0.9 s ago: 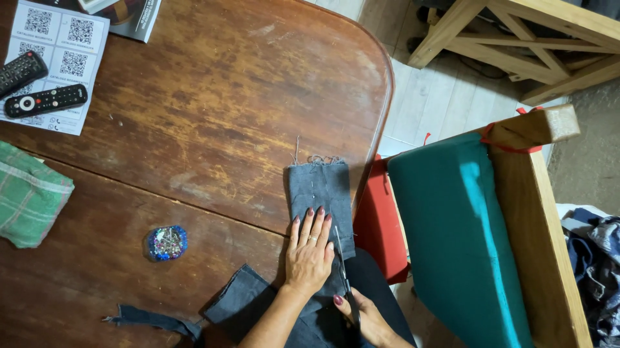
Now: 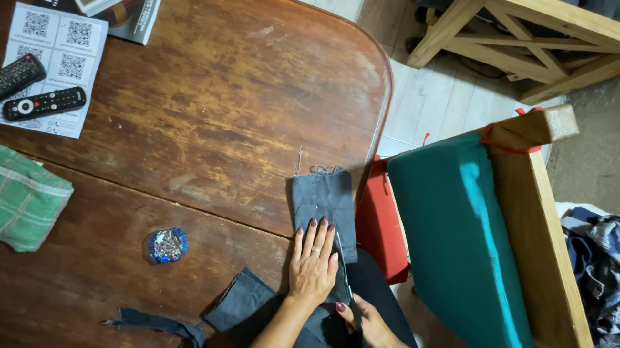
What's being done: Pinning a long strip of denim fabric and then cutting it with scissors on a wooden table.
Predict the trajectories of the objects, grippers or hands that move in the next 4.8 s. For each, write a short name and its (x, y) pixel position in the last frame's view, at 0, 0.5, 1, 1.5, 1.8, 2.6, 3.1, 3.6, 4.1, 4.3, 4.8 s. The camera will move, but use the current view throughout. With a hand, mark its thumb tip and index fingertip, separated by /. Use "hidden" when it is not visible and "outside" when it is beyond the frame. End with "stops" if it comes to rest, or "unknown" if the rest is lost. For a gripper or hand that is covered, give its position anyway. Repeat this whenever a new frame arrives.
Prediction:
long dark denim strip: (326, 232) (327, 234) (328, 235) (327, 234) (328, 233) (328, 231) (309, 241) (302, 237) (297, 236) stops
black-handled scissors: (348, 287) (348, 282) (347, 276) (345, 267) (344, 260) (345, 253) (328, 256) (325, 250) (320, 247) (319, 246) (315, 241)
left hand: (338, 254)/(333, 225) (340, 257)/(333, 228) (339, 259)/(333, 230) (337, 259)/(332, 230) (333, 258)/(330, 229) (331, 256)/(329, 228) (282, 228)/(287, 188) (289, 214)/(273, 213) (284, 208)/(271, 212) (281, 210)/(281, 212) (275, 203)/(281, 204)
right hand: (337, 303)/(340, 310) (338, 297)/(336, 302) (336, 292)/(336, 298) (333, 282)/(338, 294) (332, 272)/(331, 277) (332, 268)/(338, 280) (327, 290)/(325, 262) (319, 279)/(320, 245) (312, 273)/(322, 263) (312, 273)/(317, 243) (307, 268)/(323, 262)

